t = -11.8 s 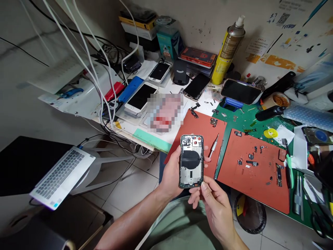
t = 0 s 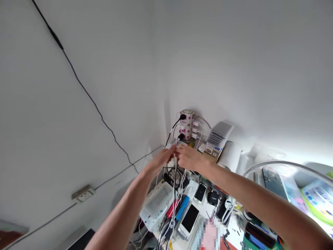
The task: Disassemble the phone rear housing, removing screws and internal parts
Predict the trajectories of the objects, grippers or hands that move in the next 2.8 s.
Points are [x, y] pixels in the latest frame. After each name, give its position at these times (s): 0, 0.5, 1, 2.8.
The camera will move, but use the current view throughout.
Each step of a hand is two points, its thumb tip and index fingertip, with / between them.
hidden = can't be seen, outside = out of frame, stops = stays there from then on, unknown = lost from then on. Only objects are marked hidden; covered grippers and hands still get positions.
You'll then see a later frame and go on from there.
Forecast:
left hand: [178, 143]/[179, 150] [187, 143]/[186, 143] [188, 138]/[184, 137] [183, 134]/[180, 132]
right hand: [178, 167]/[176, 163] [181, 163]/[180, 158] [186, 111]/[187, 107] [183, 116]/[187, 111]

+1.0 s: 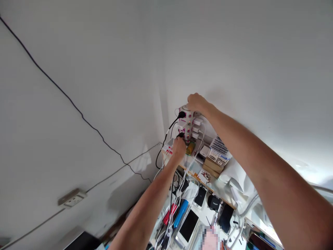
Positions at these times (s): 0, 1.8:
left hand: [188, 139]/[184, 137] [183, 134]/[179, 132]

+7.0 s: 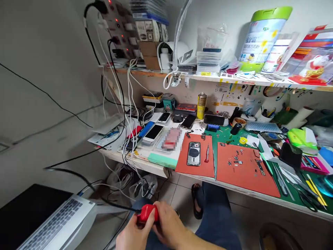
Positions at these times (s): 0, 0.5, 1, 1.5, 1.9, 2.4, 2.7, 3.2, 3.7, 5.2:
dark green phone rear housing: [194, 153] [194, 150] [193, 151] [110, 227] [148, 242] [152, 230] [163, 235] [164, 226] [163, 223] [162, 221]
red corded heat gun: [149, 215] [153, 202] [163, 200] [175, 199] [171, 199] [170, 182] [159, 168] [158, 172] [157, 169] [153, 167]
left hand: [147, 219]/[145, 219] [202, 154]/[195, 149] [200, 150]/[194, 145] [97, 219]/[129, 188] [140, 229]/[152, 217] [141, 220]/[153, 206] [150, 223]/[168, 213] [158, 224]/[169, 207] [156, 215]/[168, 205] [141, 207]/[166, 203]
right hand: [153, 230]/[151, 205] [159, 218]/[152, 213] unknown

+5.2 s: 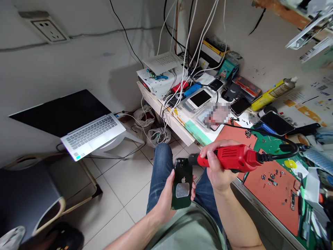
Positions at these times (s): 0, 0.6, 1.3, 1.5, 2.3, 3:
right hand: [209, 152]/[224, 149] [209, 152]/[224, 150] [210, 152]/[225, 149] [209, 152]/[225, 149] [207, 152]/[219, 150] [244, 176]/[226, 149]

